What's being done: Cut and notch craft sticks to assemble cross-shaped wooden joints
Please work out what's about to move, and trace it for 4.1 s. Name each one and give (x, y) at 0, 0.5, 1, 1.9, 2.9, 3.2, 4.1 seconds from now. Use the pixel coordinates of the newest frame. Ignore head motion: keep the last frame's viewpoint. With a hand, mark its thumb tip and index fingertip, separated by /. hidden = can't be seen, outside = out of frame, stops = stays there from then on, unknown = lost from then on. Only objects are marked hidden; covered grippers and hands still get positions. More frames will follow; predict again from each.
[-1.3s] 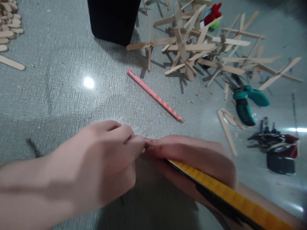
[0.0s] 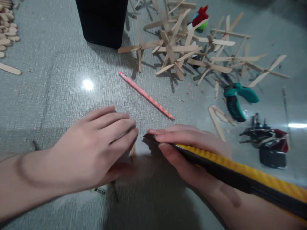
yellow and black utility knife: (225, 171) (225, 176) (224, 183) (198, 185) (193, 187) (194, 186) (189, 188)
left hand: (137, 160)/(137, 135) (137, 157)/(137, 134) (139, 164)/(142, 136) (126, 159)/(144, 133) stops
right hand: (158, 143)/(153, 146) (158, 151)/(151, 156) (159, 157)/(152, 165) (145, 160)/(134, 161) (141, 164)/(134, 165) (142, 161)/(132, 161) (145, 160)/(137, 163)

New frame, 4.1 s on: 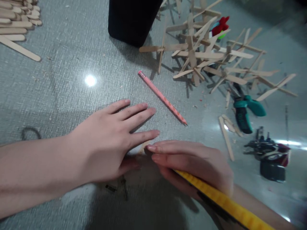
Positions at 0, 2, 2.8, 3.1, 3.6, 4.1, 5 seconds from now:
yellow and black utility knife: (211, 195) (213, 195) (216, 192) (216, 192) (222, 188) (229, 185) (237, 184)
left hand: (138, 160)/(158, 133) (138, 156)/(156, 135) (138, 157)/(156, 134) (138, 158)/(156, 134) (137, 156)/(156, 134) (141, 160)/(152, 131) (142, 136)/(138, 144)

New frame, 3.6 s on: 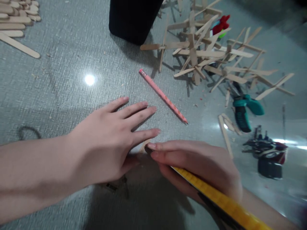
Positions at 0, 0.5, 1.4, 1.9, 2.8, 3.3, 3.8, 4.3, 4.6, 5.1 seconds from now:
yellow and black utility knife: (224, 185) (231, 182) (238, 181) (234, 184) (228, 188) (228, 188) (223, 193) (217, 198) (227, 197) (223, 191)
small wooden craft stick: (142, 149) (143, 149) (149, 146) (150, 147) (151, 147) (151, 148) (151, 149) stops
left hand: (138, 155)/(157, 133) (142, 158)/(152, 129) (143, 134)/(138, 143) (143, 134)/(138, 146) (146, 135)/(142, 147) (144, 140)/(133, 154) (144, 140)/(136, 154) (143, 142)/(134, 157) (144, 140)/(136, 153) (144, 143)/(134, 158)

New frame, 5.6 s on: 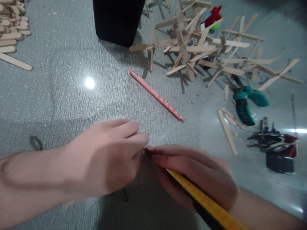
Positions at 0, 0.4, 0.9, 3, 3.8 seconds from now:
yellow and black utility knife: (201, 201) (198, 204) (217, 193) (228, 204) (207, 200)
left hand: (140, 145)/(129, 163) (136, 149)/(126, 166) (137, 146)/(127, 165) (137, 148)/(130, 162) (135, 153)/(126, 170)
right hand: (156, 164)/(152, 167) (159, 166)/(154, 171) (162, 159)/(156, 161) (166, 163)/(161, 166) (159, 163)/(154, 167)

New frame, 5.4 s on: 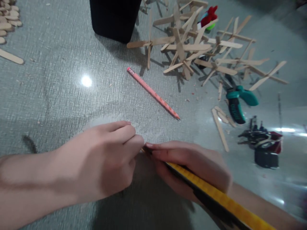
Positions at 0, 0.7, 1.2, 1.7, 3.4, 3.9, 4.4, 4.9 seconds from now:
yellow and black utility knife: hidden (209, 190) (209, 190) (209, 190) (199, 198) (209, 192) (202, 197) (210, 193)

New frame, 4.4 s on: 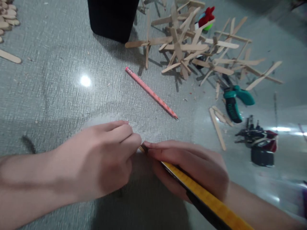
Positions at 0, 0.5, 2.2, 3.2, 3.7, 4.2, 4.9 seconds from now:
yellow and black utility knife: (199, 194) (206, 190) (198, 196) (208, 189) (206, 188) (201, 193) (204, 195)
left hand: (131, 149)/(121, 167) (130, 148)/(124, 161) (130, 151)/(120, 163) (131, 152)/(122, 160) (130, 152)/(121, 162) (131, 150)/(123, 161) (129, 148)/(124, 161)
right hand: (153, 157)/(149, 164) (157, 157)/(152, 161) (154, 160)/(151, 166) (157, 156)/(152, 159) (156, 155)/(149, 158) (154, 158)/(151, 163) (155, 160)/(151, 165)

